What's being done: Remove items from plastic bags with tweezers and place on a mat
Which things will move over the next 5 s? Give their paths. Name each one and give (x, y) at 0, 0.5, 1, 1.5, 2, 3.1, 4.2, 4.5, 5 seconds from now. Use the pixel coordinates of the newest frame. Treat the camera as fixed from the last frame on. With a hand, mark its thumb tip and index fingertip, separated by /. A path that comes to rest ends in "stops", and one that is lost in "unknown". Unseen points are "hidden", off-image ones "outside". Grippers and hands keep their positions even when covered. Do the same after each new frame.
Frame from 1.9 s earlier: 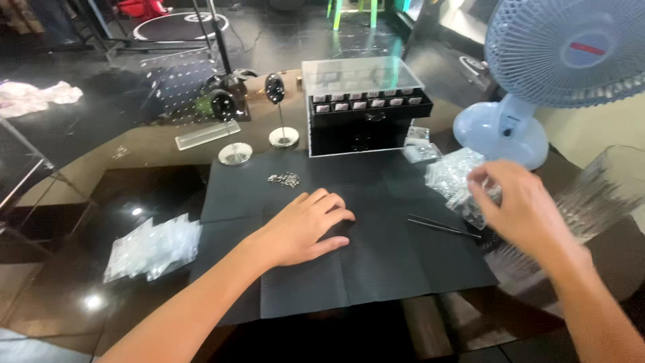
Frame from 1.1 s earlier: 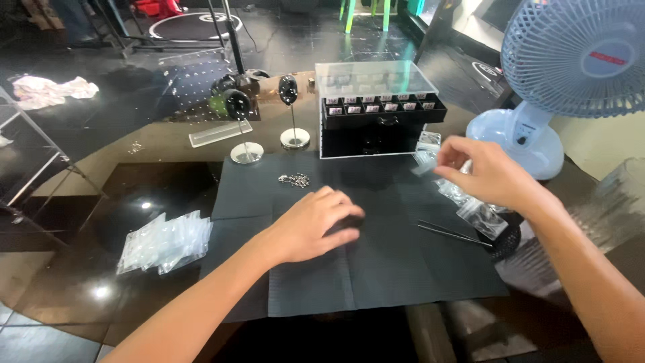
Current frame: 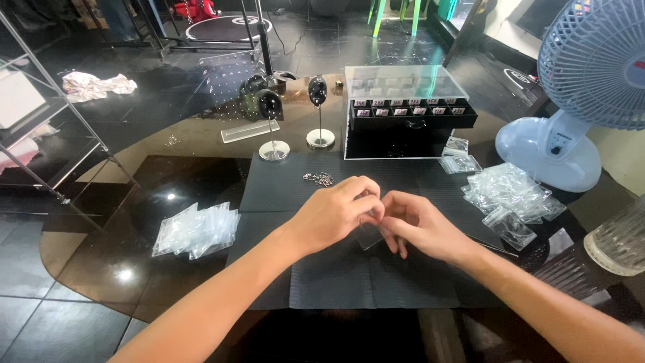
metal tweezers: (501, 251) (501, 251) (501, 251) (501, 251) (501, 251) (501, 251) (501, 251) (501, 251) (472, 224)
small clear plastic bag: (369, 233) (369, 235) (367, 218) (371, 210) (376, 206) (381, 207) (375, 199) stops
left hand: (378, 219)/(372, 211) (383, 217)/(375, 216) (374, 234)/(377, 201) (374, 228)/(386, 193) (380, 214)/(387, 187) (388, 218)/(387, 201) (377, 207)/(381, 193) stops
right hand: (378, 223)/(375, 225) (384, 217)/(380, 219) (379, 218)/(376, 216) (379, 217)/(380, 218) (381, 211)/(381, 215) (386, 211)/(382, 215) (399, 204)/(391, 197) (475, 232)/(472, 232) (491, 235)/(485, 233)

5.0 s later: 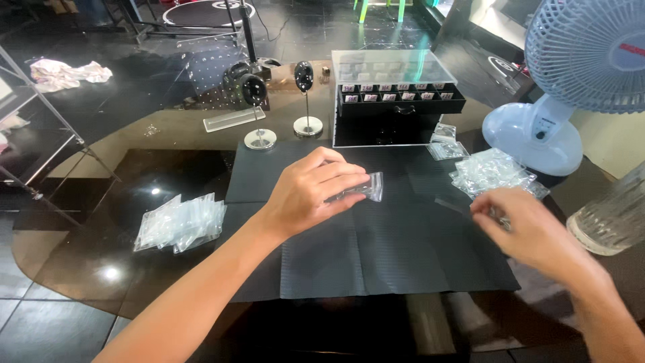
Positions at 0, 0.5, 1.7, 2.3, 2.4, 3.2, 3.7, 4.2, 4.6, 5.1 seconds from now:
metal tweezers: (464, 210) (392, 166) (388, 179) (387, 174) (389, 166) (320, 155) (437, 207) (469, 239) (468, 243) (483, 234)
small clear plastic bag: (363, 188) (345, 169) (362, 187) (358, 181) (351, 174) (301, 129) (316, 142) (227, 160) (163, 221) hidden
left hand: (365, 190)/(367, 178) (349, 175)/(349, 158) (364, 193)/(367, 180) (360, 190)/(363, 173) (354, 182)/(356, 166) (304, 135)/(303, 120) (318, 144)/(317, 133) (231, 177)/(231, 153) (162, 222)/(170, 205) (309, 212)/(318, 198)
right hand: (479, 220)/(474, 219) (407, 169)/(407, 168) (386, 185)/(384, 185) (392, 173)/(389, 173) (400, 166)/(397, 166) (344, 151)/(343, 149) (461, 208)/(459, 212) (479, 246)/(477, 240) (491, 237)/(486, 234) (499, 188)/(491, 181)

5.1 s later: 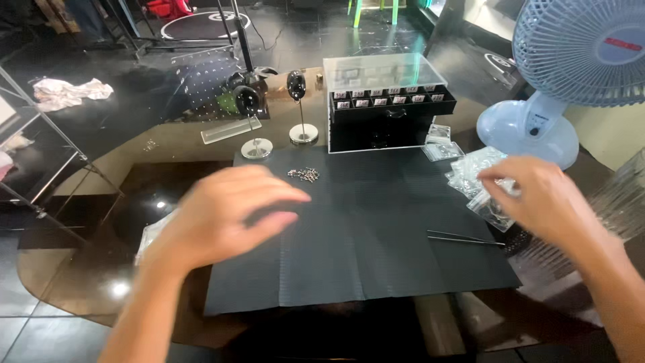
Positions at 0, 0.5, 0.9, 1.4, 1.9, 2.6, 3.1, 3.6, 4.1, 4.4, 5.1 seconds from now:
metal tweezers: (466, 238) (466, 238) (466, 238) (466, 238) (466, 238) (466, 238) (466, 238) (466, 238) (466, 238) (449, 236) (357, 172)
small clear plastic bag: (492, 212) (493, 208) (483, 187) (349, 206) (356, 207) (357, 214) (350, 194) (351, 190) (341, 185) stops
left hand: (293, 218)/(302, 204) (323, 204)/(322, 210) (328, 191)/(327, 195) (357, 188)/(358, 182) (360, 193)/(362, 179) (361, 198)/(355, 201) (366, 210)/(362, 175) (359, 200)/(364, 173) (352, 190)/(352, 173) (352, 191)/(351, 171) (346, 191)/(349, 169)
right hand: (487, 186)/(479, 178) (474, 197)/(466, 195) (474, 178)/(472, 186) (365, 187)/(363, 186) (367, 192)/(363, 200) (368, 202)/(366, 204) (366, 197)/(366, 191) (370, 190)/(371, 186) (449, 212)/(442, 211) (476, 243)/(470, 239) (406, 175)/(401, 174)

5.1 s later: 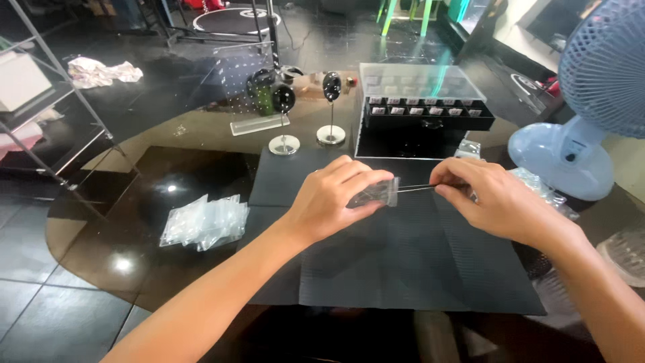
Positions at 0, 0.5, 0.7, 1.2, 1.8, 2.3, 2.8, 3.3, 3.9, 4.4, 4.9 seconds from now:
metal tweezers: (428, 187) (431, 188) (427, 192) (423, 194) (424, 193) (412, 173) (357, 168) (454, 222) (499, 260) (493, 258) (503, 254)
small clear plastic bag: (375, 194) (376, 193) (386, 203) (388, 202) (389, 200) (341, 159) (332, 148) (337, 153) (219, 189) (192, 220) hidden
left hand: (381, 200)/(388, 179) (384, 201)/(388, 179) (387, 211)/(398, 188) (388, 209)/(400, 188) (388, 208)/(399, 187) (349, 169)/(356, 142) (340, 159)/(340, 130) (345, 163)/(344, 136) (243, 202)/(239, 168) (203, 233)/(203, 195) (377, 218)/(379, 205)
right hand: (443, 190)/(437, 189) (439, 196)/(433, 190) (427, 197)/(419, 191) (422, 198)/(414, 195) (422, 198)/(416, 194) (428, 169)/(425, 165) (375, 167)/(374, 165) (475, 219)/(470, 219) (502, 262)/(495, 259) (509, 255)/(503, 253) (517, 193)/(518, 183)

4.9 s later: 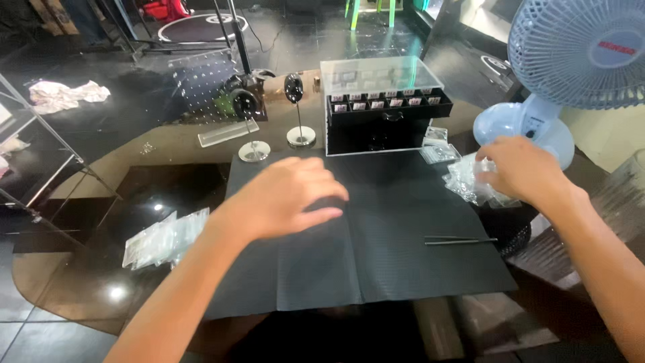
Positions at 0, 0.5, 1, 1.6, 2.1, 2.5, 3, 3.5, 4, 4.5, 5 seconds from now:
small clear plastic bag: hidden hidden (388, 174) (361, 187) (358, 208) (358, 211) (364, 216) (359, 206) (363, 203) (364, 198) (357, 192)
left hand: (338, 215)/(342, 201) (334, 208)/(331, 210) (360, 198)/(361, 164) (367, 205)/(363, 189) (362, 196)/(363, 193) (361, 199)/(359, 197) (370, 202)/(363, 203) (369, 226)/(369, 186) (368, 218)/(373, 188) (363, 207)/(364, 185) (356, 195)/(359, 179)
right hand: (479, 173)/(480, 164) (487, 159)/(491, 170) (404, 170)/(399, 170) (374, 190)/(371, 192) (373, 198)/(360, 199) (372, 207)/(358, 201) (375, 207)/(370, 200) (368, 208)/(370, 213) (371, 204)/(373, 212) (376, 196)/(377, 204) (459, 232)/(456, 230)

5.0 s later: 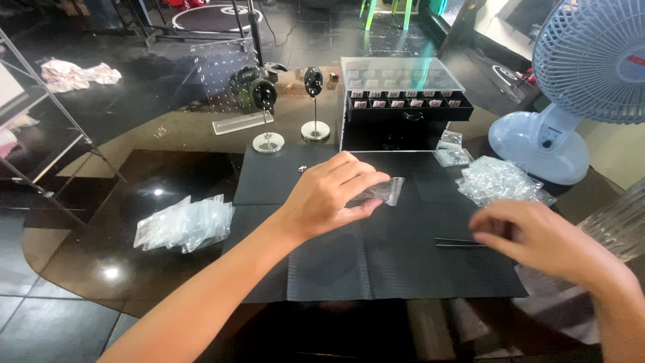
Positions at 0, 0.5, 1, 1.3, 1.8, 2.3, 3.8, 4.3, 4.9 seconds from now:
metal tweezers: (468, 243) (480, 243) (433, 162) (418, 164) (419, 166) (403, 175) stops
small clear plastic bag: (381, 192) (378, 191) (363, 173) (362, 173) (363, 175) (374, 183) (381, 192) (381, 189) (379, 186)
left hand: (380, 195)/(386, 179) (380, 193)/(384, 180) (368, 179)/(366, 161) (368, 180)/(365, 161) (369, 182)/(366, 163) (376, 189)/(378, 168) (377, 198)/(384, 177) (381, 201)/(382, 176) (379, 196)/(380, 173)
right hand: (478, 239)/(473, 237) (493, 250)/(487, 248) (452, 161)/(447, 158) (438, 167)/(434, 169) (437, 167)/(427, 171) (415, 179)/(407, 178) (410, 184)/(407, 185) (410, 180)/(407, 177) (415, 174)/(412, 175)

